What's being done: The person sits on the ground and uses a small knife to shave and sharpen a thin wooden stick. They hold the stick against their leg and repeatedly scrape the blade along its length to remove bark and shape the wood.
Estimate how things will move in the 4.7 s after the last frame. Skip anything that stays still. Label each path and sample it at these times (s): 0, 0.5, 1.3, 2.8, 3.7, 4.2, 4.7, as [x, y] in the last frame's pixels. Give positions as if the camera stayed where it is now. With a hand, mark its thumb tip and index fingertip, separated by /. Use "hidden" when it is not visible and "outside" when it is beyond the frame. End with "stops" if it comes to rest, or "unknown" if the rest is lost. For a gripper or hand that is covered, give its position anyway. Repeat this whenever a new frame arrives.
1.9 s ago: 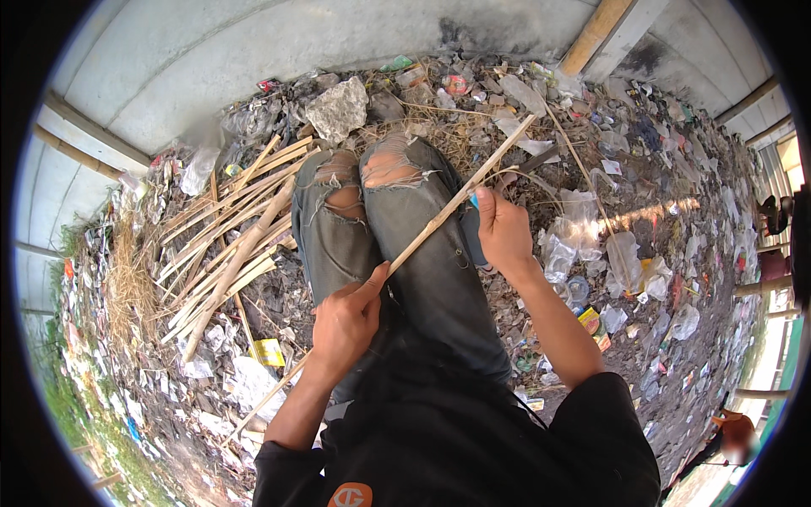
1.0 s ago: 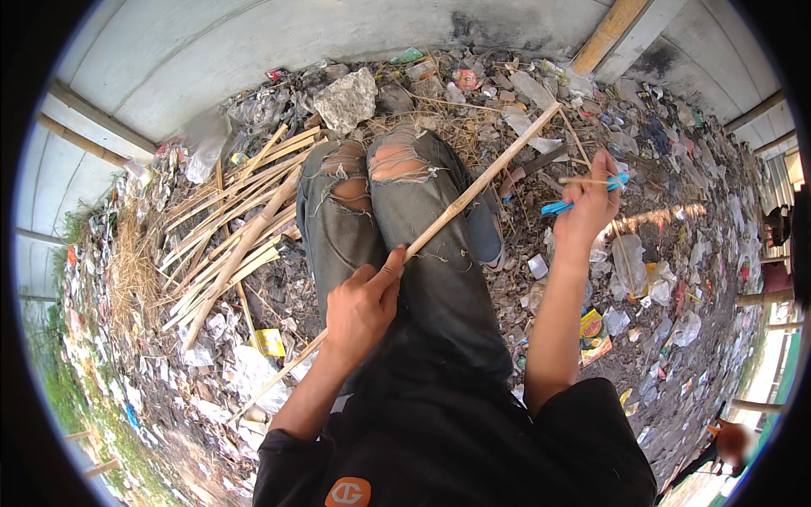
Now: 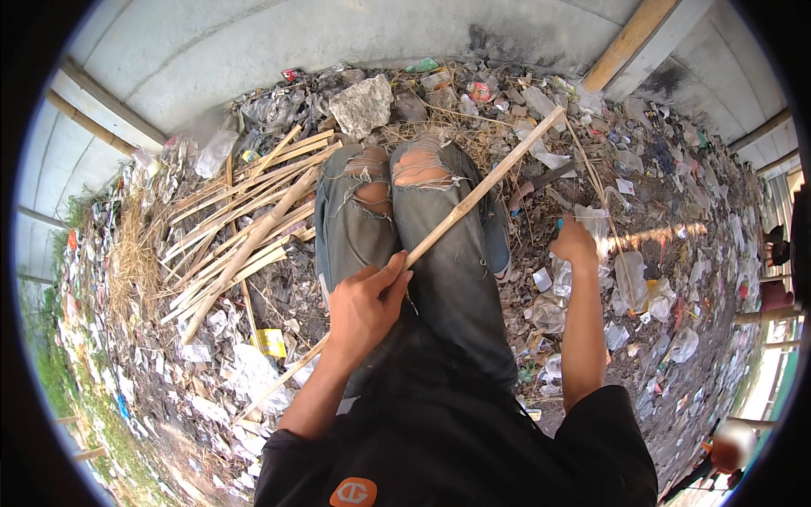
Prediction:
long thin bamboo stick: [414, 256] [417, 254] [397, 280] [422, 251] [367, 320] [390, 288] [404, 272]
blue utility knife: [560, 224] [517, 208] [597, 162] [462, 237] [516, 176] [561, 198] [518, 201]
left hand: [409, 275]/[406, 253] [409, 275]/[406, 254] [367, 313]/[368, 292] [418, 264]/[414, 255] [348, 347]/[347, 329] [369, 311]/[375, 289] [385, 295]/[396, 270]
right hand: [554, 231]/[564, 225] [515, 212]/[523, 229] [591, 151]/[587, 175] [454, 241]/[473, 247] [519, 178]/[519, 198] [544, 183]/[541, 199] [495, 189]/[494, 206]

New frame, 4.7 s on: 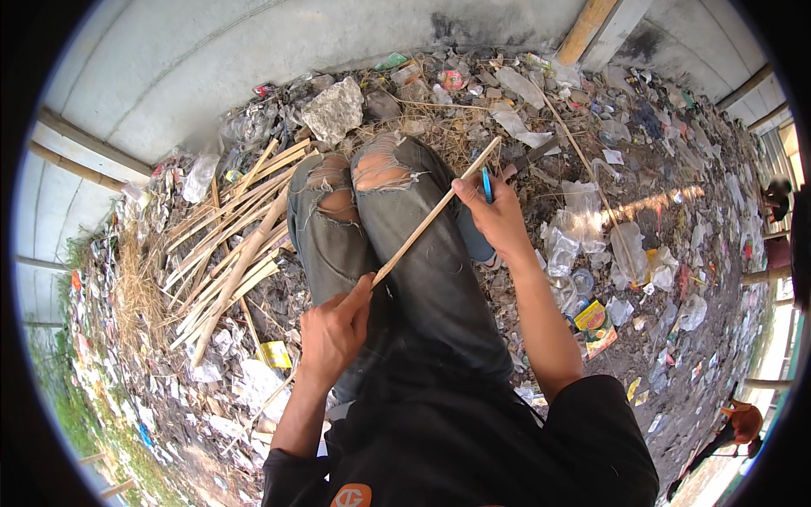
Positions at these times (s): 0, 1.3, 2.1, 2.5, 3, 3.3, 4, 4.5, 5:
long thin bamboo stick: [380, 275] [375, 276] [378, 276] [379, 279] [377, 281] [391, 269] [359, 314] [380, 282] [383, 274]
blue utility knife: [488, 188] [466, 187] [439, 232] [507, 169] [505, 175] [460, 225] [539, 144] [506, 186] [467, 195]
left hand: [364, 299]/[371, 274] [353, 307]/[365, 277] [352, 307]/[366, 277] [349, 310]/[364, 282] [366, 304]/[361, 282] [390, 284]/[382, 265] [350, 335]/[342, 320] [374, 300]/[366, 286] [379, 287]/[374, 279]
right hand: [461, 179]/[465, 195] [468, 184]/[484, 192] [441, 222]/[458, 218] [478, 163]/[484, 176] [473, 170]/[473, 186] [440, 227]/[463, 228] [536, 140]/[535, 171] [478, 182]/[481, 188] [460, 202]/[477, 211]

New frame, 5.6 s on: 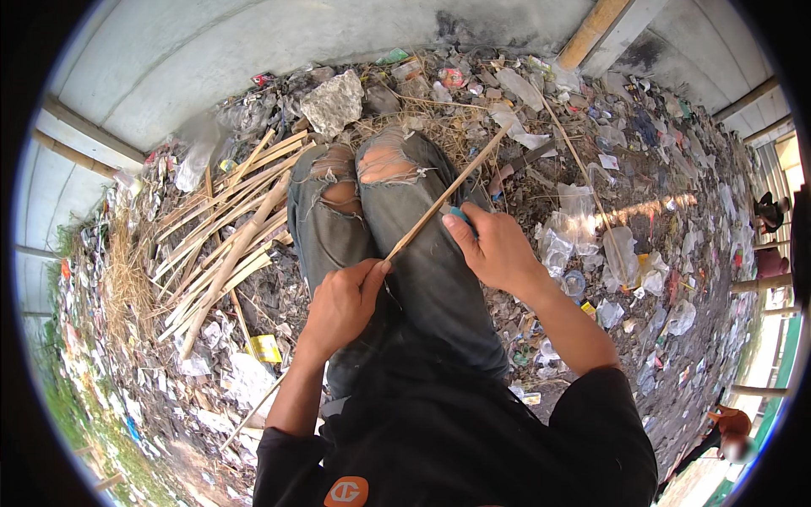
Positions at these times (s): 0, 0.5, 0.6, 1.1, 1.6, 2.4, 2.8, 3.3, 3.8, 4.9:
long thin bamboo stick: [392, 256] [396, 251] [392, 256] [376, 272] [388, 264] [399, 263] [407, 253] [409, 257] [393, 276] [400, 260]
blue utility knife: [457, 214] [436, 217] [477, 168] [524, 155] [480, 199] [451, 231] [442, 246] [438, 246] [421, 263] [434, 250]
left hand: [385, 265]/[381, 273] [394, 257]/[382, 270] [389, 263]/[376, 272] [372, 283]/[359, 287] [387, 276]/[377, 262] [394, 280]/[393, 262] [406, 262]/[397, 257] [410, 267]/[402, 255] [388, 294]/[383, 278] [396, 275]/[391, 259]
right hand: [449, 218]/[468, 227] [432, 213]/[454, 220] [466, 171]/[483, 190] [505, 135]/[505, 162] [444, 202]/[448, 202] [441, 239]/[453, 224] [433, 256]/[451, 247] [431, 252]/[448, 250] [413, 271]/[435, 264] [428, 258]/[453, 255]

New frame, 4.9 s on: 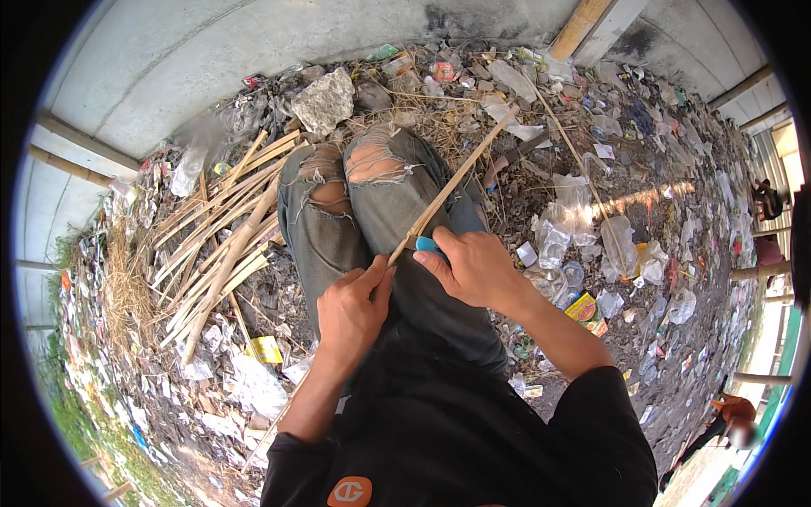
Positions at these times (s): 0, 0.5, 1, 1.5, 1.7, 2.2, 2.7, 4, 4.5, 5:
long thin bamboo stick: [393, 257] [380, 275] [367, 279] [373, 271] [379, 261] [385, 254] [376, 262] [347, 260] [351, 260] [356, 268]
blue utility knife: [427, 246] [479, 179] [532, 124] [524, 151] [475, 172] [443, 213] [433, 206] [479, 171] [435, 192] [478, 160]
left hand: [390, 273]/[384, 257] [374, 292]/[369, 275] [357, 298]/[354, 281] [367, 286]/[364, 276] [371, 279]/[370, 272] [384, 266]/[382, 261] [371, 276]/[367, 273] [303, 313]/[299, 299] [313, 305]/[309, 294] [332, 299]/[326, 288]
right hand: [421, 255]/[447, 251] [465, 185]/[483, 194] [523, 132]/[530, 149] [497, 140]/[495, 160] [436, 174]/[448, 180] [420, 219]/[447, 218] [422, 217]/[440, 217] [471, 181]/[475, 193] [443, 185]/[458, 190] [459, 173]/[469, 178]

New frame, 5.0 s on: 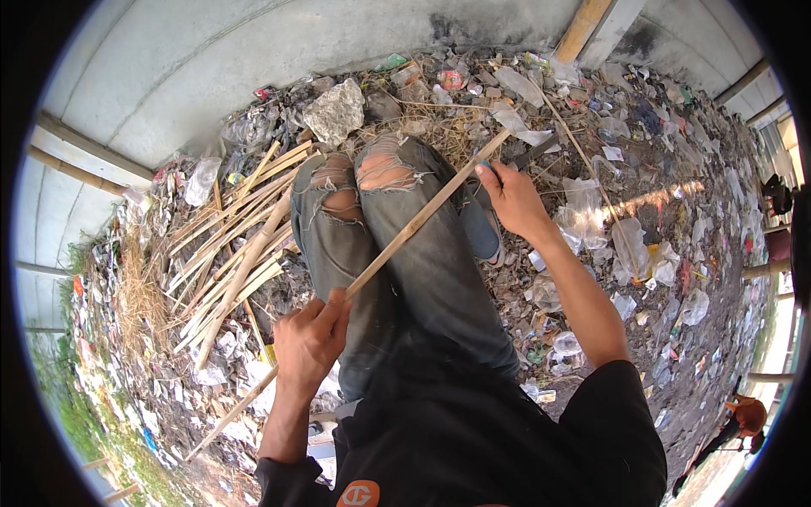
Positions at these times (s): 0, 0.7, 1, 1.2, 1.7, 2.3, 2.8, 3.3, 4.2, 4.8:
long thin bamboo stick: [367, 274] [367, 267] [366, 265] [359, 274] [362, 271] [370, 268] [370, 272] [379, 260] [389, 253] [383, 258]
blue utility knife: [485, 166] [462, 179] [471, 173] [540, 139] [512, 163] [469, 179] [500, 150] [454, 180] [512, 167] [506, 141]
left hand: [345, 303]/[339, 292] [345, 301]/[336, 290] [338, 302]/[331, 291] [326, 312]/[319, 301] [326, 309]/[321, 298] [335, 309]/[329, 300] [348, 301]/[341, 290] [360, 286]/[354, 275] [366, 283]/[363, 272] [356, 293]/[356, 280]
right hand: [467, 179]/[477, 184] [456, 190]/[465, 194] [463, 181]/[470, 185] [531, 144]/[533, 165] [517, 147]/[514, 170] [478, 163]/[483, 194] [488, 145]/[491, 181] [461, 170]/[463, 194] [515, 152]/[513, 176] [512, 132]/[513, 160]

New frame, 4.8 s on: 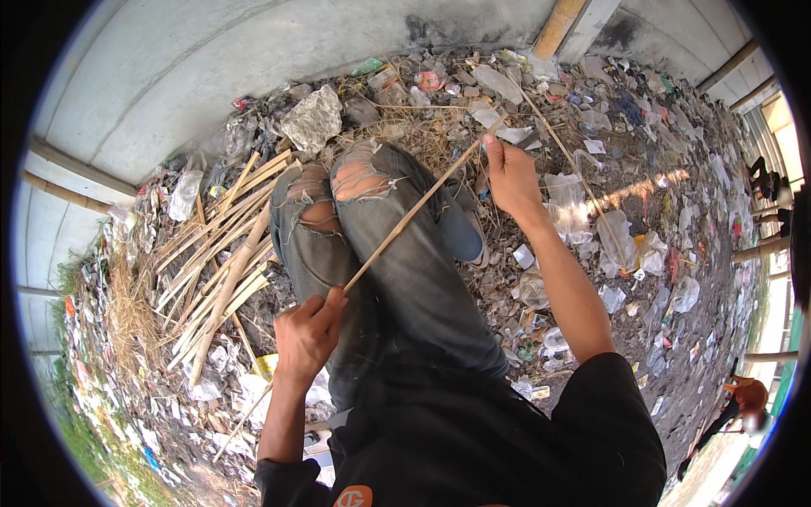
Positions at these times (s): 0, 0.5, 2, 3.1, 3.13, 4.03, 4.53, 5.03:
long thin bamboo stick: [366, 266] [368, 267] [374, 260] [381, 256] [380, 257] [379, 260] [375, 268] [373, 265]
blue utility knife: [487, 142] [489, 134] [448, 214] [472, 185] [471, 185] [427, 224] [456, 173] [418, 223]
left hand: [341, 303]/[340, 289] [348, 300]/[347, 285] [362, 284]/[359, 269] [383, 298]/[366, 254] [384, 298]/[367, 252] [374, 279]/[371, 259] [368, 286]/[366, 266] [365, 280]/[363, 266]
right hand: [493, 133]/[494, 160] [480, 133]/[479, 165] [439, 182]/[451, 222] [439, 178]/[437, 181] [439, 178]/[437, 181] [415, 233]/[442, 238] [442, 180]/[460, 201] [411, 226]/[437, 228]

